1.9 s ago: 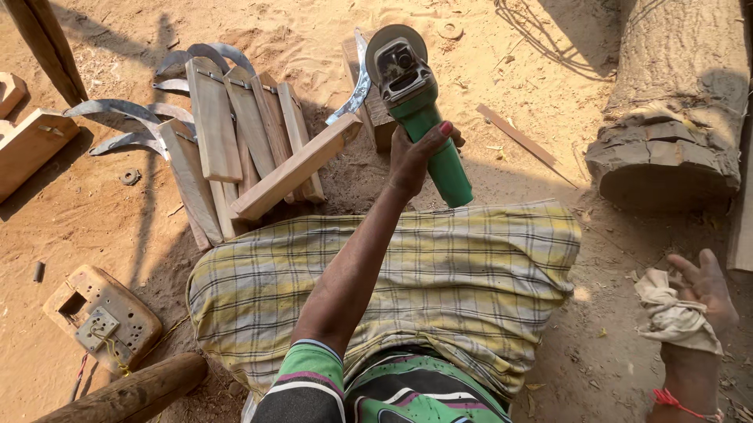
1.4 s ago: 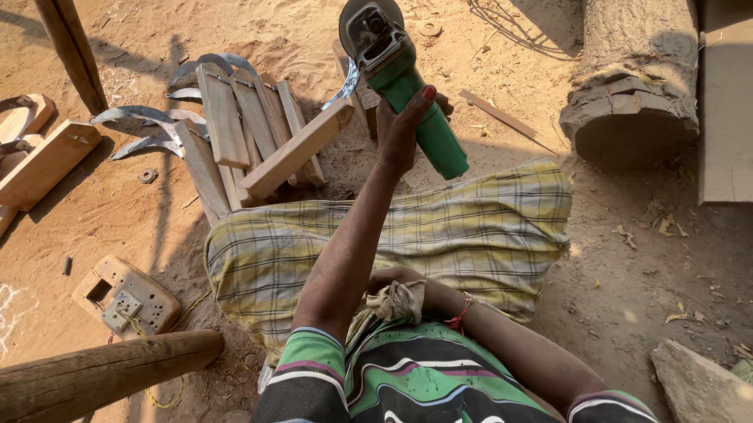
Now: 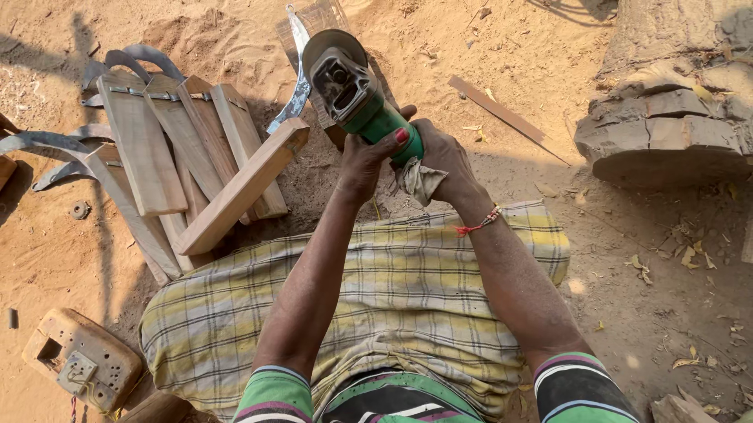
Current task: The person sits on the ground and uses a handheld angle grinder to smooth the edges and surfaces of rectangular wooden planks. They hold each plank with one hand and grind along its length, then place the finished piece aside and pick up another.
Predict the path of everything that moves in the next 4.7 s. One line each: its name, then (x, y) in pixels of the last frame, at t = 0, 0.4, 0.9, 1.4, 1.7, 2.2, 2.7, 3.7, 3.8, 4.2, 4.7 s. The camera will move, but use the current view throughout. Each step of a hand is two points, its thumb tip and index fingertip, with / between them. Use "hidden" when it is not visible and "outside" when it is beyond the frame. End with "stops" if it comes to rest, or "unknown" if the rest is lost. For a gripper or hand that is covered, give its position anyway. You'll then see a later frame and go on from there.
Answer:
green angle grinder: (362, 103) (393, 93) (422, 105) (448, 94) (462, 98) (412, 137) (399, 138) (397, 131) (390, 132) (395, 133) (398, 133)
wooden plank with curved blade: (244, 187) (244, 187) (244, 187) (246, 184) (218, 194) (221, 183) (242, 174) stops
left hand: (403, 135)/(394, 105) (429, 131)/(420, 105) (398, 149)/(388, 133) (256, 167)/(267, 172) (257, 178)/(213, 173) (213, 184)/(224, 175) (243, 166)/(250, 164) (251, 168)/(251, 165) stops
right hand: (391, 167)/(410, 134) (404, 153)/(424, 129) (419, 150)/(424, 134) (434, 137)/(441, 120) (457, 125)/(455, 116) (405, 178)/(428, 142) (406, 176)/(412, 126) (412, 166)/(407, 121) (408, 174)/(405, 125) (414, 181)/(415, 125) (419, 175)/(422, 138)

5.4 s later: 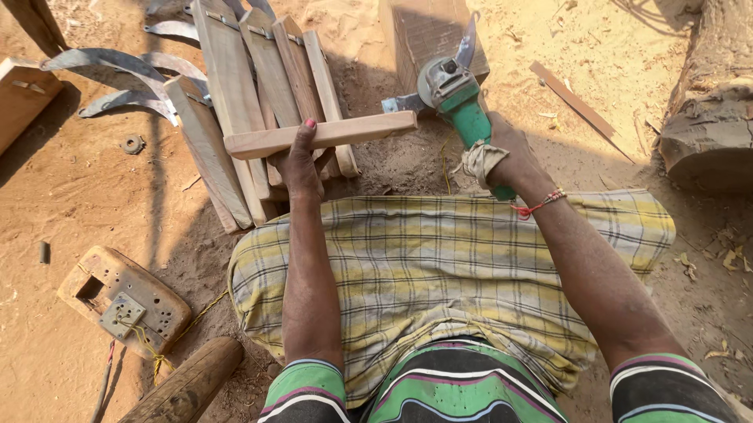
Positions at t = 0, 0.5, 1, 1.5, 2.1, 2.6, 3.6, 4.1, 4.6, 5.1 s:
green angle grinder: (461, 110) (499, 67) (456, 129) (480, 99) (492, 81) (505, 72) (506, 102) (501, 123) (495, 139) (493, 139)
wooden plank with curved blade: (320, 134) (309, 139) (292, 138) (284, 142) (274, 145) (275, 143) (271, 136) (274, 132) (278, 137) (281, 140)
left hand: (313, 124)/(279, 133) (312, 134)/(262, 148) (314, 129)/(269, 133) (306, 130)/(260, 139) (302, 132)/(249, 148) (305, 132)/(249, 154) (301, 120)/(260, 139) (306, 121)/(259, 136) (306, 130)/(280, 125) (305, 131)/(264, 141)
right hand: (467, 159)/(485, 129) (494, 114)/(515, 81) (468, 168)/(476, 129) (486, 140)/(500, 113) (498, 115)/(511, 81) (504, 108)/(524, 82) (501, 139)/(521, 102) (500, 148)/(516, 119) (492, 164)/(510, 139) (491, 164)/(510, 148)

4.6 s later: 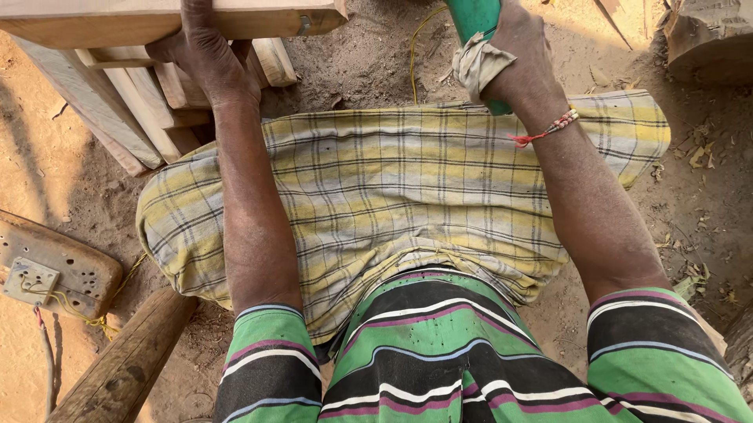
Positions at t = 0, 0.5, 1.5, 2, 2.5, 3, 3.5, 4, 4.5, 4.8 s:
green angle grinder: (474, 15) (471, 14) (512, 72) (506, 74) (501, 75) (445, 27) (415, 14) (442, 21) outside outside
wooden plank with curved blade: (171, 20) (177, 24) (179, 35) (159, 41) (136, 47) (193, 48) (200, 42) (198, 27) (210, 24) (212, 27)
left hand: (207, 9)/outside (207, 10)/(154, 26) (207, 19)/(150, 40) (201, 23)/(145, 49) (219, 31)/(142, 61) (274, 29)/(177, 31) (254, 21)/(160, 27) (229, 8)/(177, 32) outside/(181, 22) (241, 5)/(174, 26)
right hand: (469, 52)/(493, 14) (467, 52)/(492, 28) (489, 51)/(501, 41) unknown

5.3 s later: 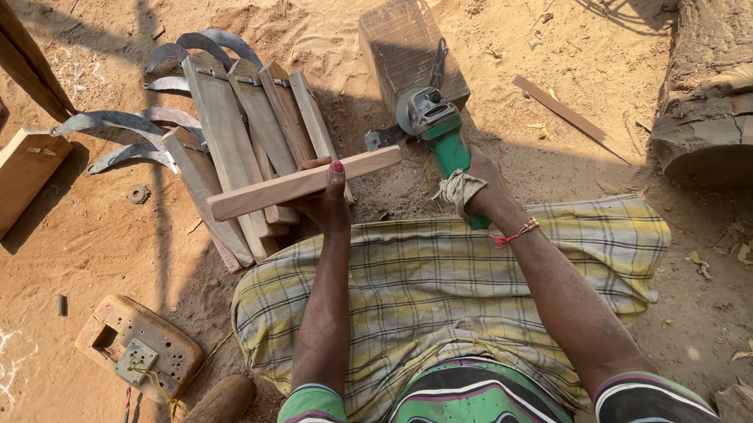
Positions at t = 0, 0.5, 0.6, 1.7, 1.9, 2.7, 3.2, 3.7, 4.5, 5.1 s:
green angle grinder: (444, 141) (450, 140) (445, 146) (443, 158) (449, 157) (461, 155) (508, 161) (432, 161) (443, 164) (467, 127)
wooden plank with curved blade: (304, 183) (302, 187) (302, 188) (300, 192) (299, 193) (253, 188) (248, 190) (257, 196) (255, 195) (259, 187)
left hand: (339, 165)/(297, 163) (339, 168)/(311, 164) (340, 169)/(314, 166) (342, 176)/(273, 174) (347, 174)/(292, 167) (303, 175)/(232, 177) (298, 177)/(231, 173) (300, 179)/(230, 182) (296, 177)/(229, 186) (286, 175)/(234, 198)
right hand: (443, 184)/(463, 157) (444, 187)/(463, 163) (444, 188)/(461, 161) (442, 199)/(461, 171) (441, 197)/(460, 171) (456, 187)/(474, 162) (498, 165)/(498, 150) (434, 198)/(450, 162) (441, 201)/(459, 170) (480, 172)/(489, 136)

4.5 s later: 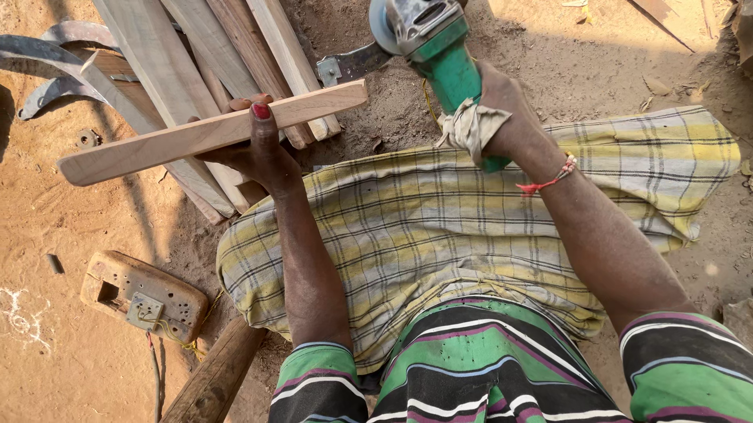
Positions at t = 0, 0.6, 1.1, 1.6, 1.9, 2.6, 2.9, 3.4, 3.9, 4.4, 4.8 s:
green angle grinder: (447, 66) (481, 8) outside (513, 25) (454, 69) (460, 52) (462, 55) (454, 81) (518, 31) (438, 86) (486, 34)
wooden plank with curved blade: (214, 133) (221, 117) (219, 113) (219, 106) (226, 99) (246, 113) (245, 120) (237, 132) (228, 138) stops
left hand: (258, 106)/(181, 123) (248, 102)/(198, 132) (232, 95)/(197, 122) (235, 87)/(219, 91) (250, 81)/(218, 107) (295, 92)/(211, 116) (300, 96)/(211, 106) (308, 104)/(212, 116) (288, 117)/(197, 112) (296, 113)/(200, 108) (298, 110)/(198, 106)
right hand: (445, 117)/(468, 73) (495, 74)/(510, 20) (543, 44)/(547, 14) (513, 69)/(529, 38) (471, 117)/(484, 70) (453, 112)/(478, 68) (450, 119)/(473, 73) (446, 122)/(466, 83) (521, 65)/(531, 45) (445, 136)/(461, 93) (494, 87)/(514, 46)

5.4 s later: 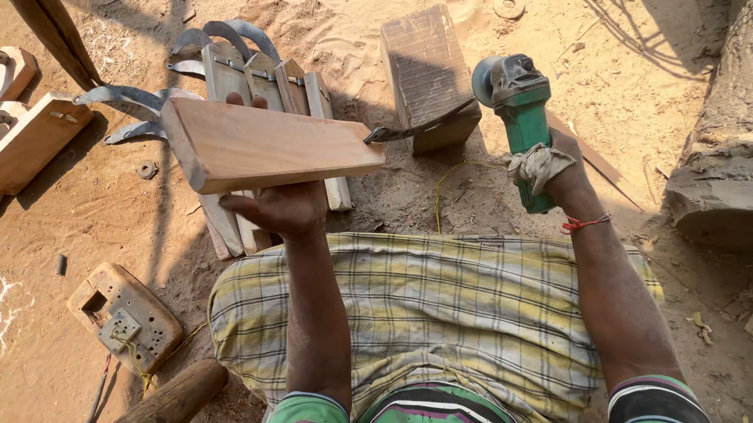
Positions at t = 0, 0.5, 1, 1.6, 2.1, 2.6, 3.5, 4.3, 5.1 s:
green angle grinder: (522, 120) (504, 114) (483, 133) (474, 136) (467, 147) (468, 155) (467, 141) (519, 117) (503, 121)
wooden plank with curved blade: (271, 146) (390, 261) (397, 240) (387, 233) (386, 235) (400, 258) (409, 286) (397, 290) (249, 210)
left hand: (216, 205)/(210, 122) (394, 280)/(389, 241) (407, 262)/(394, 227) (394, 255)/(388, 232) (394, 254)/(393, 237) (406, 276)/(402, 255) (419, 302)/(415, 281) (407, 303)/(405, 284) (294, 203)/(272, 190)
right hand: (514, 154)/(526, 142) (499, 154)/(517, 135) (497, 174)/(504, 141) (490, 181)/(491, 142) (486, 184)/(484, 143) (481, 188)/(479, 148) (478, 183)/(490, 151) (511, 149)/(526, 141) (491, 158)/(506, 132)

